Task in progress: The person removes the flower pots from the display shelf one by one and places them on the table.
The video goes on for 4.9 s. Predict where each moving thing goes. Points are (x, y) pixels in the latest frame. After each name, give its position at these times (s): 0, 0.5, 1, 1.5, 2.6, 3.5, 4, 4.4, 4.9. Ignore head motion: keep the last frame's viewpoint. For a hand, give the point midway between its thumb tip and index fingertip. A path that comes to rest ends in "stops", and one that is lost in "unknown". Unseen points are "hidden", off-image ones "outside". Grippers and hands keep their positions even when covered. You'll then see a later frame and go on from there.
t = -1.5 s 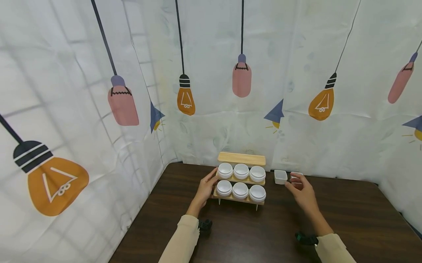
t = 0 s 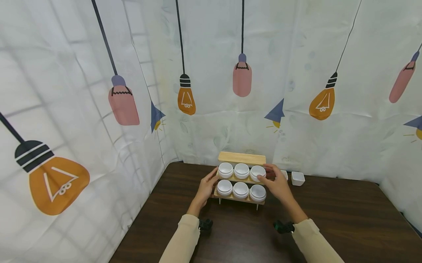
round white flower pot: (258, 173) (258, 173) (258, 173) (258, 173) (262, 174) (263, 175) (263, 174) (264, 175) (270, 176)
right hand: (256, 170) (252, 171) (252, 173) (252, 173) (256, 175) (257, 175) (257, 174) (258, 175) (264, 176)

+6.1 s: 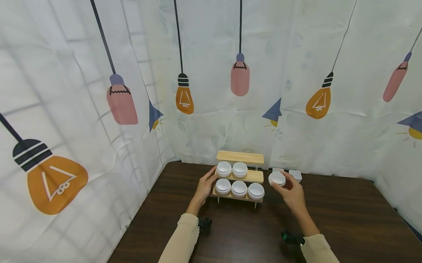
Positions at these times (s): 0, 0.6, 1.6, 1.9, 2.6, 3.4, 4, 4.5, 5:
right hand: (272, 178) (273, 181) (272, 185) (273, 185) (274, 188) (274, 187) (274, 187) (278, 188) (276, 176)

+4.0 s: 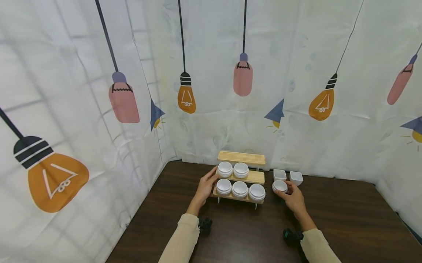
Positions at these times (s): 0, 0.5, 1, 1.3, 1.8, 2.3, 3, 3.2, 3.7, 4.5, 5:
round white flower pot: (241, 170) (241, 170) (241, 170) (241, 170) (241, 170) (241, 170) (241, 170) (241, 170) (242, 170) (245, 169) (249, 169)
right hand: (275, 188) (279, 189) (278, 177) (260, 171) (242, 169) (237, 170) (236, 171) (236, 170) (237, 170) (241, 170) (244, 169)

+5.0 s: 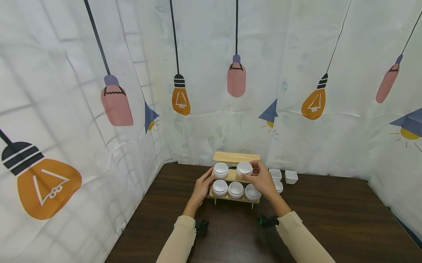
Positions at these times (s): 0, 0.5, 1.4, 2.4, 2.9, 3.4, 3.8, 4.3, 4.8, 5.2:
round white flower pot: (245, 169) (249, 170) (265, 172) (280, 178) (286, 182) (292, 185) stops
right hand: (239, 170) (244, 170) (260, 172) (276, 178) (282, 182) (287, 186) (289, 189) stops

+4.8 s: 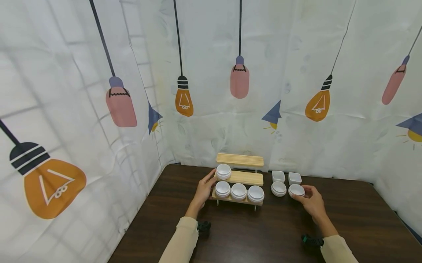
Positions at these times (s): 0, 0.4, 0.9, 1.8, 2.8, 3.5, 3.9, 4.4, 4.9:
right hand: (293, 193) (293, 192) (293, 191) (293, 192) (287, 184) (245, 174) (232, 171) (223, 171) (219, 170)

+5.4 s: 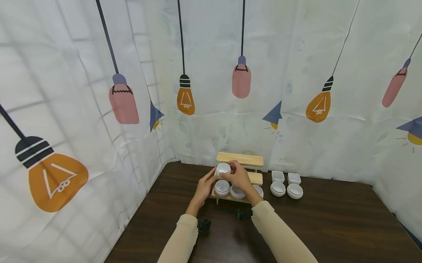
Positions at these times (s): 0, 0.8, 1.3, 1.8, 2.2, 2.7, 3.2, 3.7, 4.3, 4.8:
round white flower pot: (224, 170) (224, 170) (225, 171) (226, 171) (229, 171) (236, 171) (244, 171) (252, 172) (260, 176) (265, 180)
right hand: (217, 170) (217, 171) (218, 171) (219, 172) (222, 171) (230, 170) (238, 171) (245, 172) (253, 175) (259, 180)

